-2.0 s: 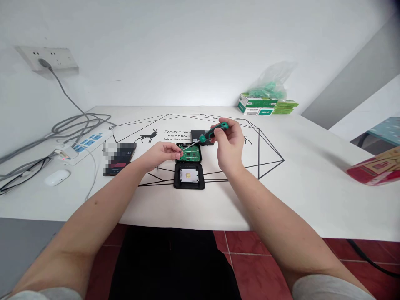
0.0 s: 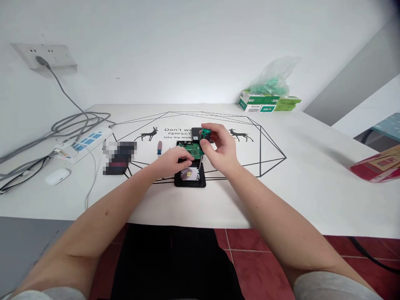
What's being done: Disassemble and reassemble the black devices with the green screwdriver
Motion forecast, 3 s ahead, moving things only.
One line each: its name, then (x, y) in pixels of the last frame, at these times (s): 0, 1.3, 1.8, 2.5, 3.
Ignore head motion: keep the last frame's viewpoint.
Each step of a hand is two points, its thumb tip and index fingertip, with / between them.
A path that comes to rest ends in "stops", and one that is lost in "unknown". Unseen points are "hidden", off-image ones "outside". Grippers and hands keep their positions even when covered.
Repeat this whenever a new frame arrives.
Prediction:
left hand: (191, 162)/(193, 163) (181, 168)/(174, 155) stops
right hand: (200, 140)/(199, 128) (200, 142)/(198, 136) (196, 140)/(206, 137) (208, 136)/(198, 133) (199, 138)/(207, 135)

